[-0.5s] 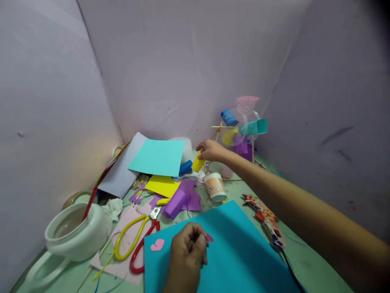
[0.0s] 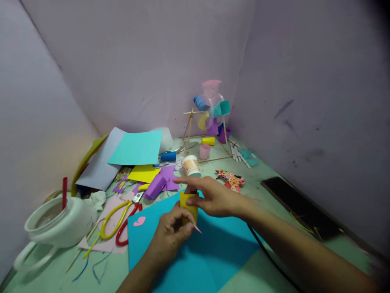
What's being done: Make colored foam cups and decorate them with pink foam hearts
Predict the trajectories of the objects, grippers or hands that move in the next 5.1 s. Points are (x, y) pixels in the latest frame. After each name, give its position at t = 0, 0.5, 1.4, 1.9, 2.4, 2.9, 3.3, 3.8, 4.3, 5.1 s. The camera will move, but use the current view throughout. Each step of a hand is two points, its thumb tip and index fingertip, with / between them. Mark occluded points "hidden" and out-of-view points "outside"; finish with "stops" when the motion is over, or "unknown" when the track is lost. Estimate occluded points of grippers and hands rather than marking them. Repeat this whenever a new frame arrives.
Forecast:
yellow foam cup: (189, 207) (191, 211) (184, 208) (182, 207) (180, 207) (176, 206) stops
floral patterned glue gun: (232, 181) (232, 181) (232, 181) (232, 183) (230, 189) (227, 197) (215, 208) (214, 210) stops
pink foam heart: (197, 228) (191, 224) (193, 214) (190, 212) (189, 212) (185, 207) stops
left hand: (196, 221)/(192, 229) (196, 220)/(193, 220) (195, 215)/(194, 220) (192, 214)/(192, 219) (191, 212)/(190, 218) (188, 208)/(186, 217) (187, 209)/(187, 215) (186, 208)/(187, 215) stops
right hand: (190, 200)/(171, 183) (193, 220)/(186, 217) (199, 198)/(196, 194) (226, 188)/(242, 200) unknown

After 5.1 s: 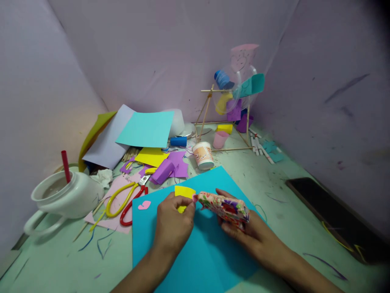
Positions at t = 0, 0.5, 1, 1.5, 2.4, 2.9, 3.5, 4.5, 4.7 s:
yellow foam cup: (185, 197) (183, 196) (184, 196) (181, 194) (183, 196) (182, 195) (184, 196) (185, 196) (192, 200)
floral patterned glue gun: (227, 207) (226, 208) (226, 208) (227, 206) (225, 208) (224, 207) (223, 208) (256, 178) (259, 182)
left hand: (193, 201)/(197, 207) (193, 200)/(196, 206) (193, 200)/(196, 206) (194, 198)/(193, 204) (195, 199)/(195, 203) (194, 197)/(193, 202) (195, 198)/(195, 202) (195, 199)/(191, 200) (200, 204)/(195, 205)
right hand: (220, 224)/(208, 201) (219, 224)/(208, 198) (220, 224)/(208, 200) (221, 223)/(209, 199) (219, 223)/(208, 202) (219, 221)/(209, 198) (218, 223)/(207, 201) (264, 181)/(253, 183) (265, 185)/(262, 172)

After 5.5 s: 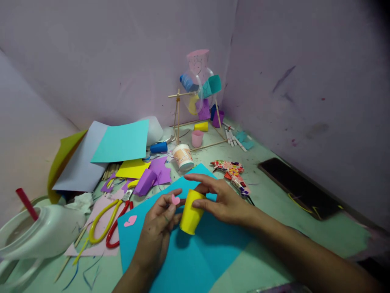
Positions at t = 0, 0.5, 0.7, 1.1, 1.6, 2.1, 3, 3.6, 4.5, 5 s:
yellow foam cup: (192, 212) (182, 214) (181, 214) (190, 206) (187, 206) (182, 206) (185, 210) (182, 207) (182, 202) (183, 198)
pink foam heart: (175, 200) (166, 197) (163, 196) (169, 201) (178, 204) (170, 196) (176, 206) (175, 208) (183, 201) (188, 198)
left hand: (179, 203)/(179, 203) (170, 195)/(171, 199) (165, 194)/(167, 198) (166, 207)/(169, 206) (173, 213)/(179, 214) (173, 200)/(170, 199) (172, 210)/(178, 209) (172, 216)/(175, 218) (185, 209)/(189, 199) (184, 204)/(187, 191)
right hand: (193, 203)/(181, 178) (186, 215)/(172, 189) (187, 213)/(175, 185) (192, 198)/(188, 178) (193, 198)/(185, 188) (197, 205)/(191, 200) (189, 208)/(190, 214) (189, 214)/(184, 221) (200, 195)/(193, 187) (195, 194)/(193, 196)

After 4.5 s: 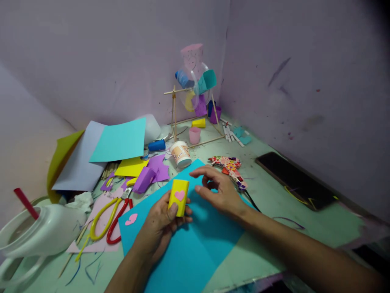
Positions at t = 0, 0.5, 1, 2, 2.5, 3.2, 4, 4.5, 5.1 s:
yellow foam cup: (179, 198) (180, 194) (181, 193) (184, 194) (183, 202) (185, 197) (183, 190) (185, 193) (185, 193)
pink foam heart: (180, 196) (185, 193) (186, 193) (185, 194) (183, 204) (186, 198) (184, 188) (188, 192) (189, 196)
left hand: (181, 204)/(186, 194) (181, 199)/(185, 187) (185, 197)/(187, 184) (185, 198)/(186, 185) (188, 200)/(185, 201) (189, 200)/(186, 191) (186, 198)/(182, 189) (191, 202)/(183, 191) (192, 201)/(186, 191)
right hand: (197, 190)/(190, 183) (192, 189)/(190, 191) (186, 190)/(191, 193) (185, 196)/(187, 175) (183, 204)/(185, 180) (186, 197)/(185, 178) (184, 202)/(183, 180) (185, 194)/(183, 183) (182, 201)/(181, 186)

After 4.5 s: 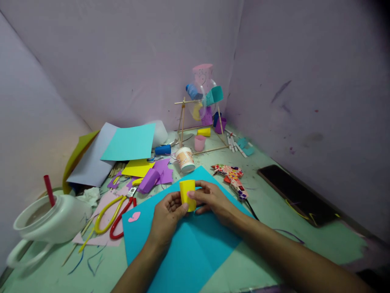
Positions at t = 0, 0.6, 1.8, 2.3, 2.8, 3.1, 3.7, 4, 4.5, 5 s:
yellow foam cup: (188, 195) (187, 196) (206, 156) stops
pink foam heart: (136, 215) (136, 215) (136, 215) (136, 215) (136, 215) (136, 215) (139, 214) (140, 213) (148, 210) hidden
left hand: (193, 203)/(186, 194) (195, 203)/(189, 194) (126, 188)/(127, 185) (127, 217)/(127, 221) (133, 213)/(137, 208) (135, 222)/(138, 206) (136, 219)/(139, 198) (137, 220)/(141, 199) (132, 225)/(140, 204) (130, 227)/(137, 203)
right hand: (188, 196)/(187, 186) (185, 202)/(184, 188) (207, 162)/(205, 147) (155, 189)/(150, 194) (148, 212)/(140, 210) (145, 216)/(140, 213) (143, 218)/(141, 220) (143, 217)/(142, 217) (148, 206)/(152, 207) (134, 226)/(135, 223)

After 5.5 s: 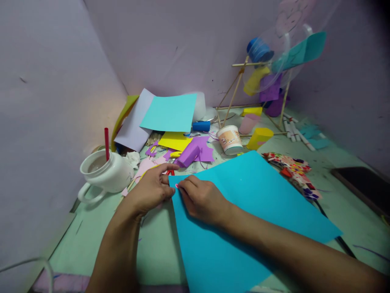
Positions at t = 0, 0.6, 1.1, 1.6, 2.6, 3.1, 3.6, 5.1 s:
pink foam heart: (177, 186) (179, 186) (180, 186) (185, 182) (195, 173) (239, 184) (240, 184) (241, 175)
left hand: (176, 193)/(180, 170) (178, 193)/(183, 170) (177, 192)/(182, 170) (178, 192)/(184, 169) (182, 173)/(179, 169) (223, 191)/(229, 194) (232, 191)/(222, 197) (231, 185)/(223, 187)
right hand: (182, 190)/(179, 190) (183, 192)/(183, 192) (183, 188)/(183, 189) (183, 188)/(182, 188) (192, 170)/(193, 177) (225, 186)/(222, 194) (228, 195)/(226, 203) (233, 183)/(234, 173)

